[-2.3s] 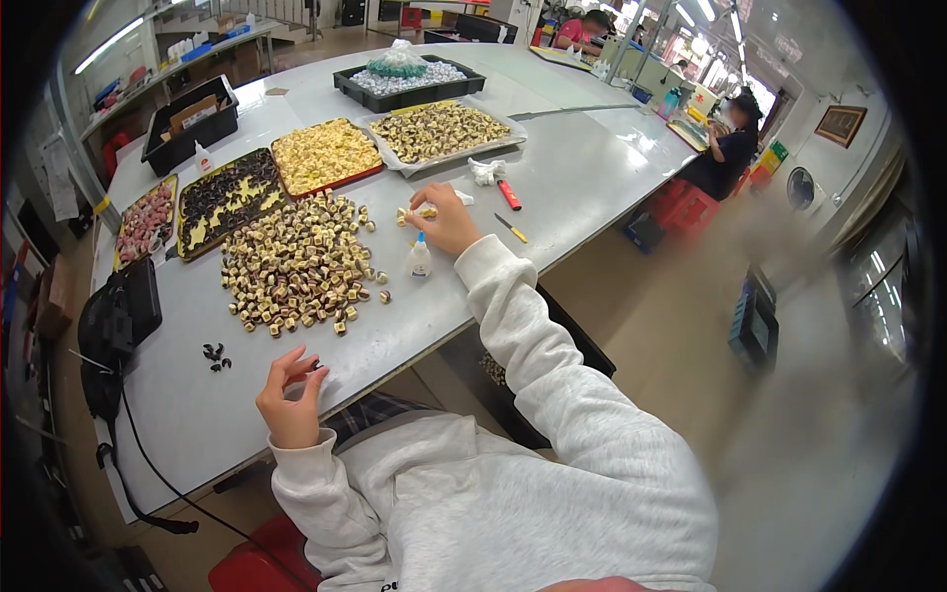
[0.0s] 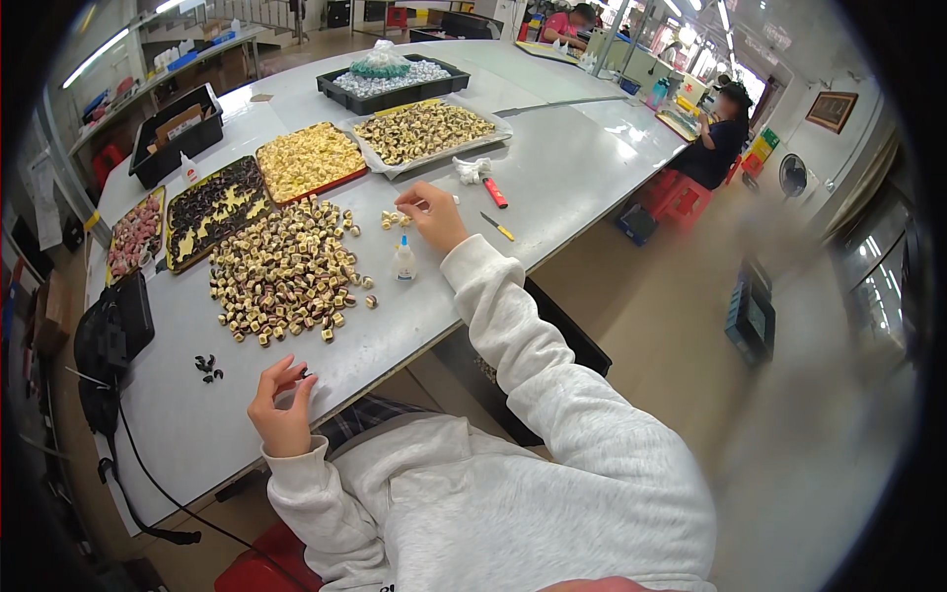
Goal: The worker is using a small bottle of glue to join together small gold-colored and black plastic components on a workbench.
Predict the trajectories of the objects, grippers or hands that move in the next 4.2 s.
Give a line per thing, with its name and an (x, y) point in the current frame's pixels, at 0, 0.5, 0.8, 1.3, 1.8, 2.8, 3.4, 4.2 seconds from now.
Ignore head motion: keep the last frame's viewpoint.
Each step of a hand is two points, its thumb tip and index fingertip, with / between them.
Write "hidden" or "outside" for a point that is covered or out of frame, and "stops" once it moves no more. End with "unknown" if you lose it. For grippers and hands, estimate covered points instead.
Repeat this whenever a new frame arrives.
small gold plastic piece: (408, 209) (406, 205) (407, 204) (434, 198) (357, 348) (331, 350) (345, 307) hidden
left hand: (310, 380)/(291, 360) (309, 380)/(290, 360) (309, 381)/(290, 361) (311, 382)/(292, 360) (322, 382)/(301, 364) (319, 395)/(299, 377) (306, 379)/(300, 366) (226, 375)/(222, 367)
right hand: (401, 208)/(400, 202) (400, 205)/(401, 195) (405, 204)/(403, 196) (439, 202)/(436, 190) (365, 346)/(356, 330) (333, 362)/(319, 350) (348, 312)/(338, 294) (405, 265)/(398, 260)

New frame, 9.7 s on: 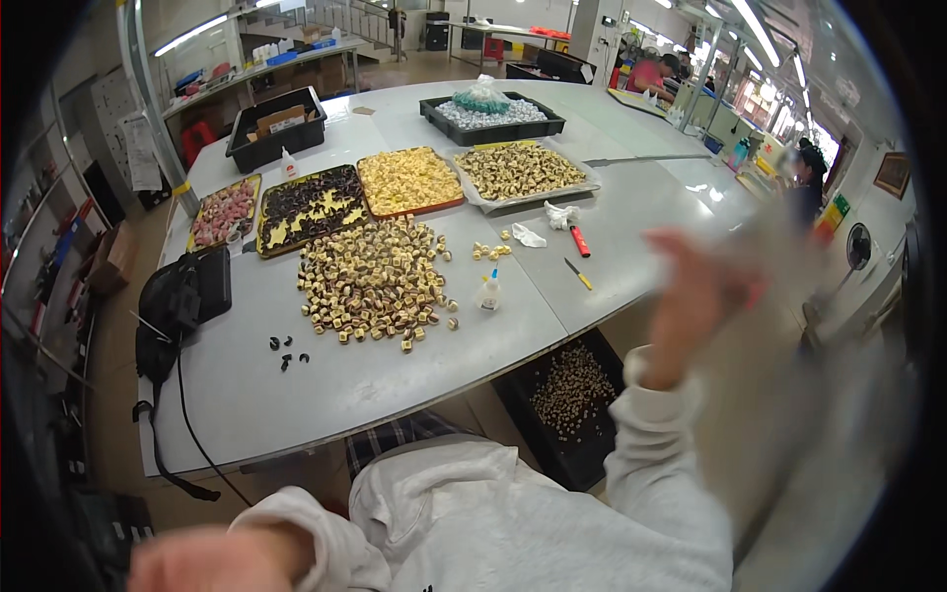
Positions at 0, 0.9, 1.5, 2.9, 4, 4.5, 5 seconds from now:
small glue bottle with blue nozzle: (490, 293) (481, 294) (506, 284) (432, 334) (436, 335) stops
black curved plastic piece: hidden (288, 379) (316, 362) (395, 380) stops
left hand: (203, 591)/(159, 533) (293, 382)/(290, 371) (311, 365)/(306, 351) (394, 392)/(394, 369) stops
right hand: (647, 271)/(646, 236) (476, 304)/(487, 283) (504, 290)/(510, 278) (443, 319)/(433, 324) stops

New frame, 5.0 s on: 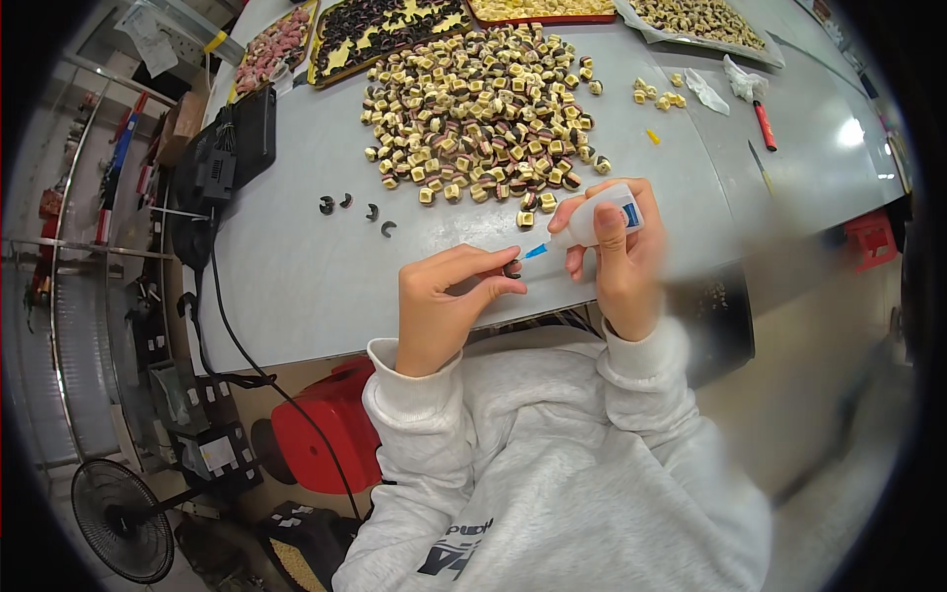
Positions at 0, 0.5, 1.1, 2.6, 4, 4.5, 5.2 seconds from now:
small glue bottle with blue nozzle: (607, 216) (610, 214) (679, 180) (671, 181) stops
black curved plastic piece: (513, 268) (512, 264) (505, 255) (510, 257) (508, 255) (540, 232) (534, 249)
small gold plastic piece: hidden hidden hidden (724, 218) (506, 264) (540, 239) (533, 256)
left hand: (510, 283)/(517, 251) (513, 279)/(516, 246) (500, 269)/(505, 244) (506, 271)/(504, 245) (509, 272)/(508, 242) outside/(567, 561) outside

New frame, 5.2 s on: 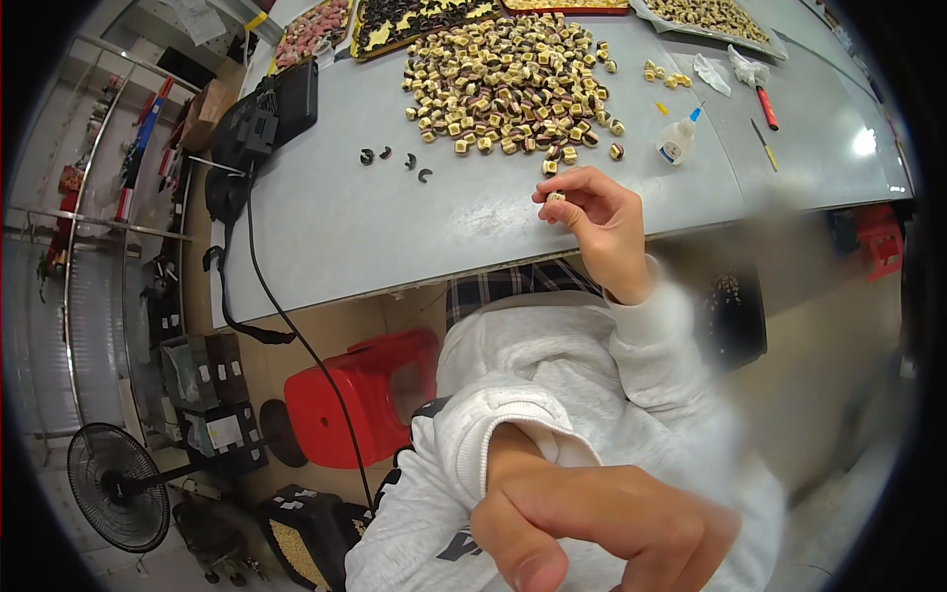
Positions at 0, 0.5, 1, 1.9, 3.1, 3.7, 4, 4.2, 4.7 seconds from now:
small gold plastic piece: (555, 198) (545, 183) (544, 180) hidden (539, 187) stops
left hand: (462, 591)/outside outside outside outside outside outside (460, 543)/outside (486, 573)/outside (470, 272)/(480, 262)

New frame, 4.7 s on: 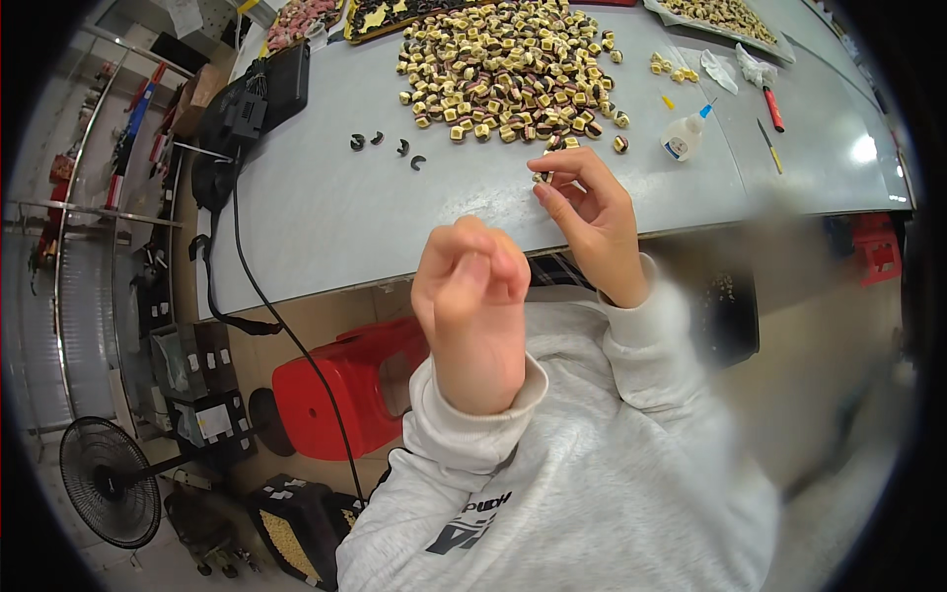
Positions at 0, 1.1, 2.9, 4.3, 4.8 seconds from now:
left hand: (467, 271)/(477, 261) (589, 312)/(502, 285) (584, 345)/(509, 369) (356, 255)/(348, 234) (389, 303)/(364, 259)

